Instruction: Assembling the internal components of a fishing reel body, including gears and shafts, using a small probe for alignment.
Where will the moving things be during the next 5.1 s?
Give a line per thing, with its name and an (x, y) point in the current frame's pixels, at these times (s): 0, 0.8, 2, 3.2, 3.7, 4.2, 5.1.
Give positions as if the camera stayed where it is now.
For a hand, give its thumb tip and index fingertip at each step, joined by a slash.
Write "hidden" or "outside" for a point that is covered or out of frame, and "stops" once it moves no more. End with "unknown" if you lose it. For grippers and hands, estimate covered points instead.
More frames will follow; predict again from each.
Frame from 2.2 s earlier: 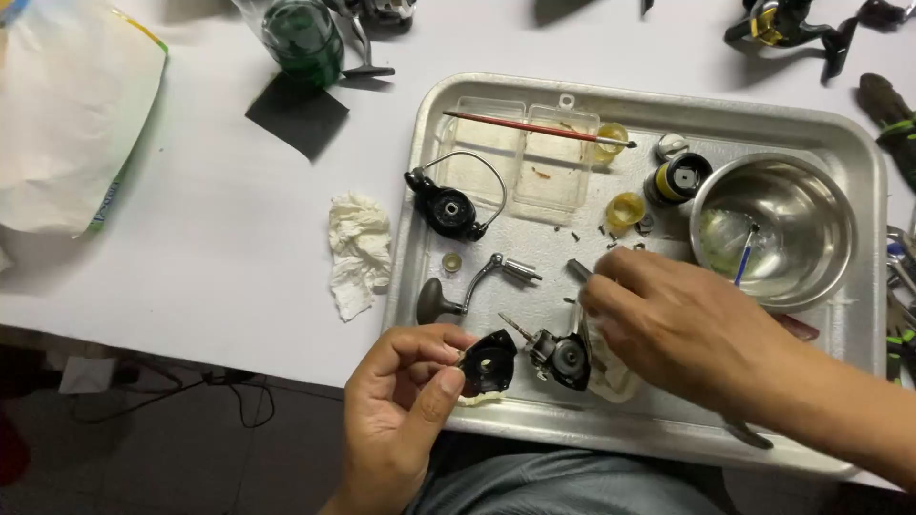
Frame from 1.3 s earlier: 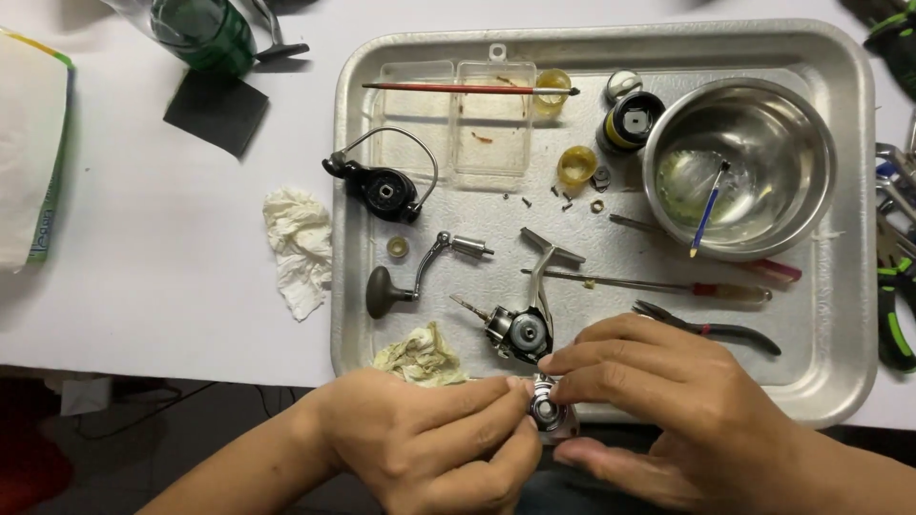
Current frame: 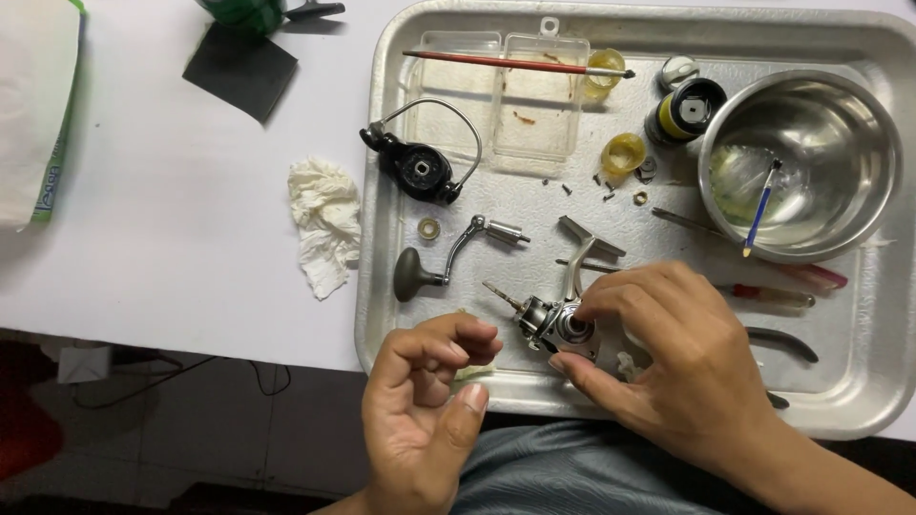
silver fishing reel body: (555, 323) (555, 323) (559, 316) (600, 347) (604, 351) (616, 360) (612, 355)
reel side cover plate: (575, 328) (570, 333) (572, 323) (622, 361) (627, 367) (638, 374) (641, 375)
left hand: (476, 389)/(460, 360) (484, 392)/(468, 365) (509, 340)/(498, 293) (603, 382)/(562, 314) (605, 389)/(543, 319) (611, 412)/(584, 323) (612, 394)/(594, 335)
right hand: (553, 350)/(585, 315) (545, 354)/(567, 314) (560, 344)/(591, 266) (610, 393)/(597, 321) (611, 399)/(608, 339) (633, 406)/(632, 331) (636, 379)/(640, 338)

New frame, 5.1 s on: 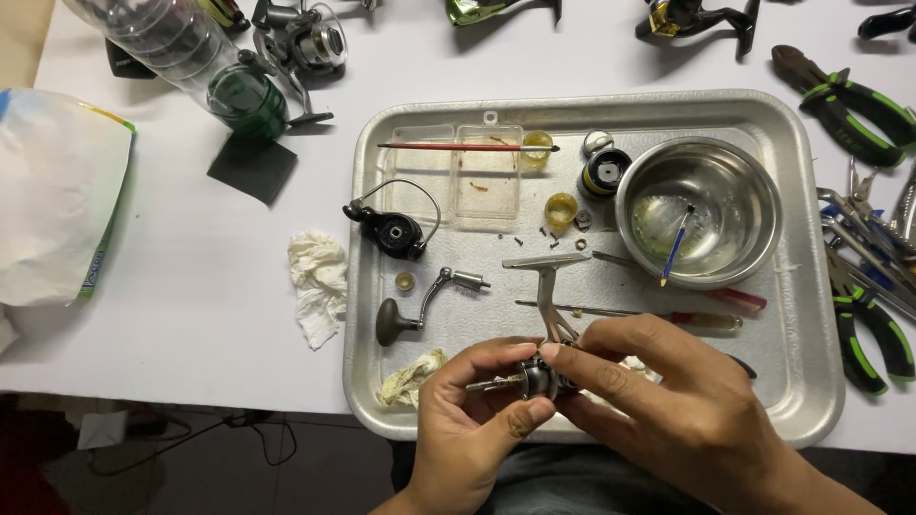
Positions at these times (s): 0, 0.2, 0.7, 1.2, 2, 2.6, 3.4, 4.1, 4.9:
left hand: (549, 403)/(532, 355) (551, 403)/(532, 356) (543, 401)/(530, 355) (533, 405)/(525, 358) (540, 407)/(526, 358) (537, 409)/(527, 360) (546, 412)/(521, 355) (559, 417)/(530, 359) (571, 426)/(541, 366)
right hand: (562, 386)/(553, 349) (565, 382)/(556, 350) (560, 395)/(563, 348) (548, 402)/(558, 350) (554, 396)/(575, 347) (552, 407)/(571, 347) (551, 406)/(567, 355) (579, 395)/(559, 343) (582, 406)/(559, 349)

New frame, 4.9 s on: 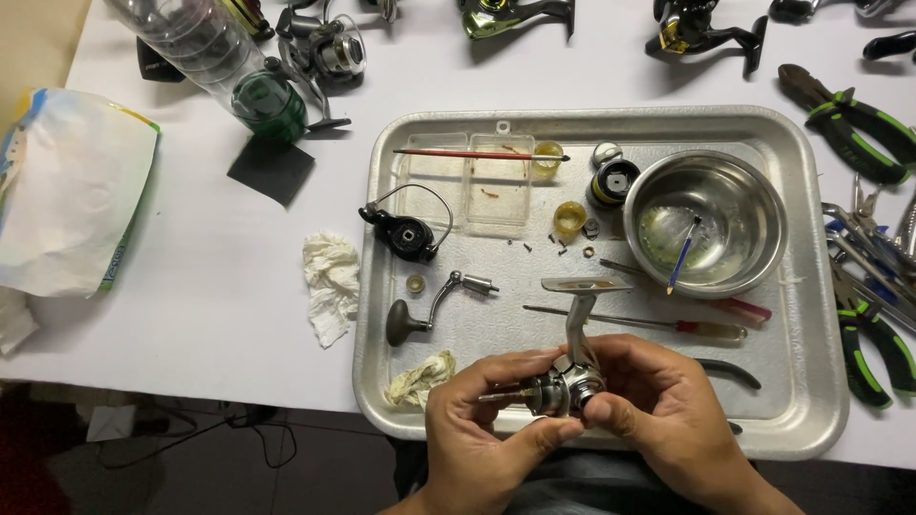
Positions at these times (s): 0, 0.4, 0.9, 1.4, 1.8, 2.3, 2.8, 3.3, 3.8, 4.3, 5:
silver fishing reel body: (568, 388) (565, 384) (544, 367) (535, 355) (543, 357) (547, 360) (548, 361) (554, 353) (539, 362) (538, 364) (546, 370)
reel side cover plate: (584, 395) (580, 390) (555, 373) (542, 357) (552, 347) (559, 347) (566, 352) (570, 350) (551, 366) (549, 373) (560, 379)
left hand: (579, 427)/(550, 367) (569, 417)/(541, 366) (542, 394)/(526, 348) (518, 373)/(515, 343) (508, 363)/(512, 339) (515, 364)/(517, 341) (520, 376)/(520, 348) (529, 374)/(535, 331) (537, 401)/(515, 333) (543, 389)/(524, 337) (551, 396)/(517, 349)
right hand: (589, 408)/(567, 354) (580, 403)/(568, 364) (567, 433)/(567, 342) (563, 410)/(576, 320) (562, 386)/(568, 336) (567, 388)/(559, 343) (582, 402)/(561, 363) (574, 392)/(566, 369) (555, 396)/(559, 328) (567, 396)/(568, 342) (572, 394)/(564, 346)

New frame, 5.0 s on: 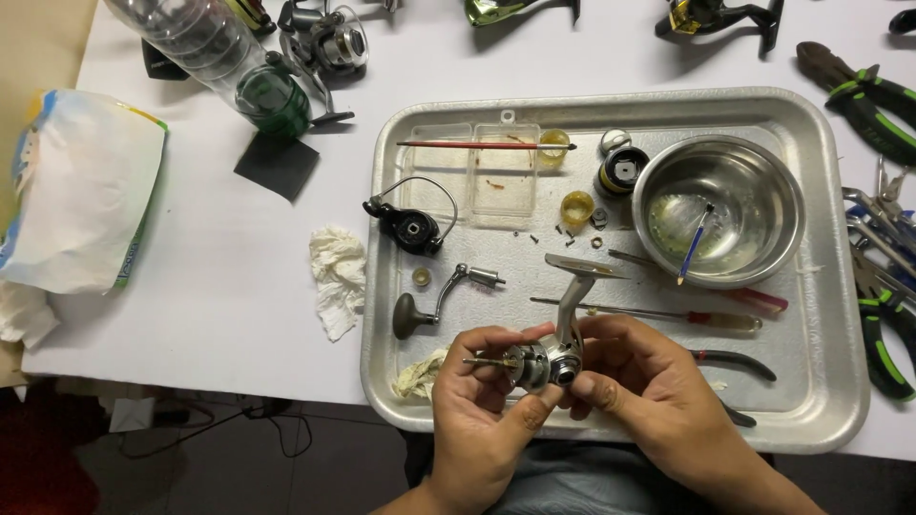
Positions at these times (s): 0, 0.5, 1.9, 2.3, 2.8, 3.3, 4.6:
silver fishing reel body: (551, 362) (559, 356) (481, 332) (475, 334) (478, 315) (480, 317) (472, 313)
reel side cover plate: (565, 370) (571, 363) (490, 338) (485, 339) (489, 319) (497, 317) (483, 319)
crumpled white wiping tissue: (626, 365) (626, 365) (626, 365) (626, 365) (588, 339) (595, 348) (605, 368)
left hand: (555, 388)/(521, 341) (558, 383)/(529, 336) (476, 347)/(462, 315) (474, 350)/(455, 317) (479, 336)/(460, 297) (496, 339)/(467, 302) (472, 335)/(455, 299)
right hand: (578, 385)/(570, 337) (584, 389)/(583, 339) (688, 259)/(688, 259) (599, 328)/(606, 314) (596, 371)/(583, 358) (603, 386)/(584, 368) (640, 227)/(652, 214)

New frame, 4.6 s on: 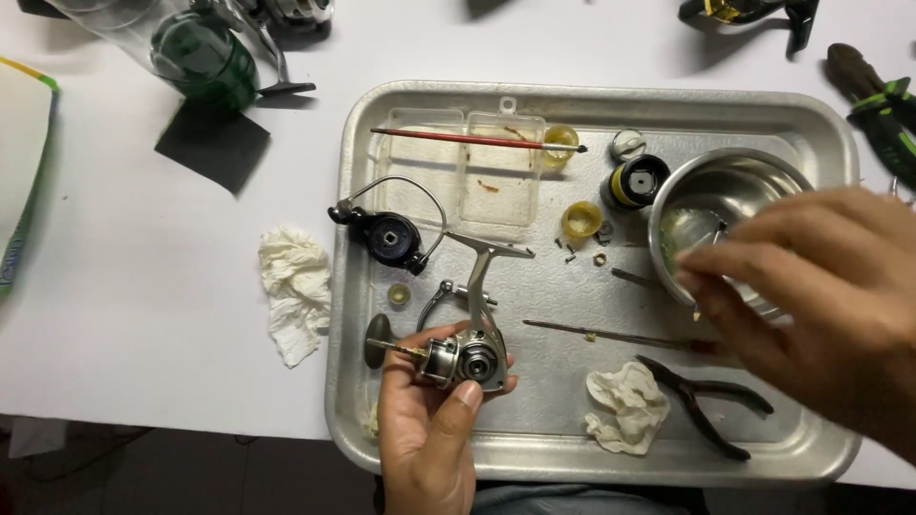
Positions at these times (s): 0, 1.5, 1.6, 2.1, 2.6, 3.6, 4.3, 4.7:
silver fishing reel body: (468, 358) (433, 353) (435, 353) (450, 359) (440, 357) (474, 371) (468, 369) (476, 369)
reel side cover plate: (481, 365) (446, 354) (447, 354) (459, 362) (440, 358) (489, 378) (483, 375) (491, 377)
small dark screw: hidden hidden hidden hidden (584, 354) (582, 352) (634, 350) (624, 354)
left hand: (469, 389)/(446, 336) (439, 383)/(409, 339) (440, 381)/(409, 338) (439, 387)/(444, 339) (422, 376)/(448, 342) (488, 408)/(461, 339) (483, 405)/(456, 340) (493, 405)/(464, 339)
right hand: (678, 274)/(695, 260) (522, 225)/(537, 241) (509, 236)/(524, 233) (626, 341)/(626, 369) (591, 359)/(588, 360) (600, 374)/(599, 362) (647, 365)/(651, 348) (635, 367)/(636, 351)

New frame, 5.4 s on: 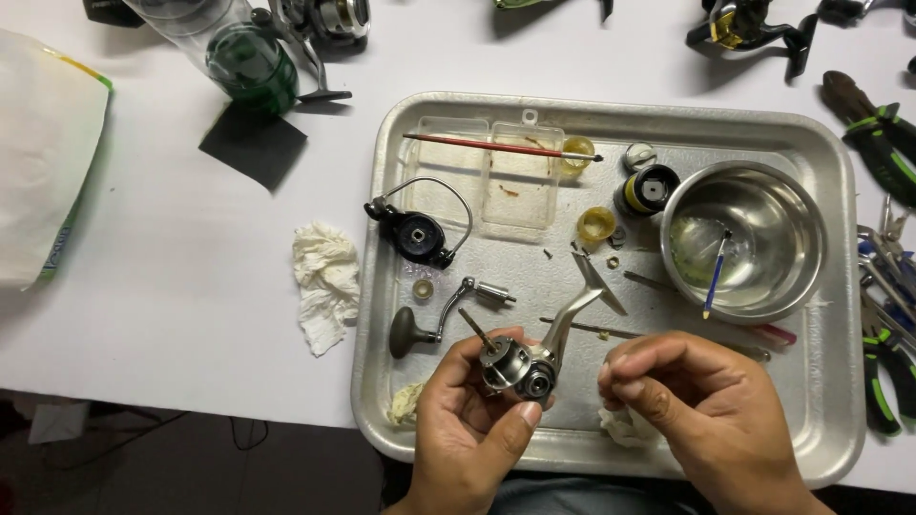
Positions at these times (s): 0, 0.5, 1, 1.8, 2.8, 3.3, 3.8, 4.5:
silver fishing reel body: (522, 372) (527, 374) (554, 402) (561, 416) (564, 430) (586, 432) (592, 436) (588, 425)
small dark screw: (610, 375) (595, 379) (574, 400) (577, 409) hidden hidden hidden hidden
left hand: (533, 406)/(514, 339) (542, 413)/(521, 344) (565, 423)/(560, 374) (571, 417)/(560, 395) (570, 426)/(564, 412) (570, 430)/(586, 412) (579, 431)/(589, 412) (590, 433)/(585, 399)
right hand: (621, 383)/(624, 382) (603, 389)/(605, 380) (586, 402)/(583, 395) (582, 418)/(595, 411) (597, 427)/(593, 418) (618, 418)/(607, 417) (618, 433)/(620, 421) (617, 421)/(616, 417)

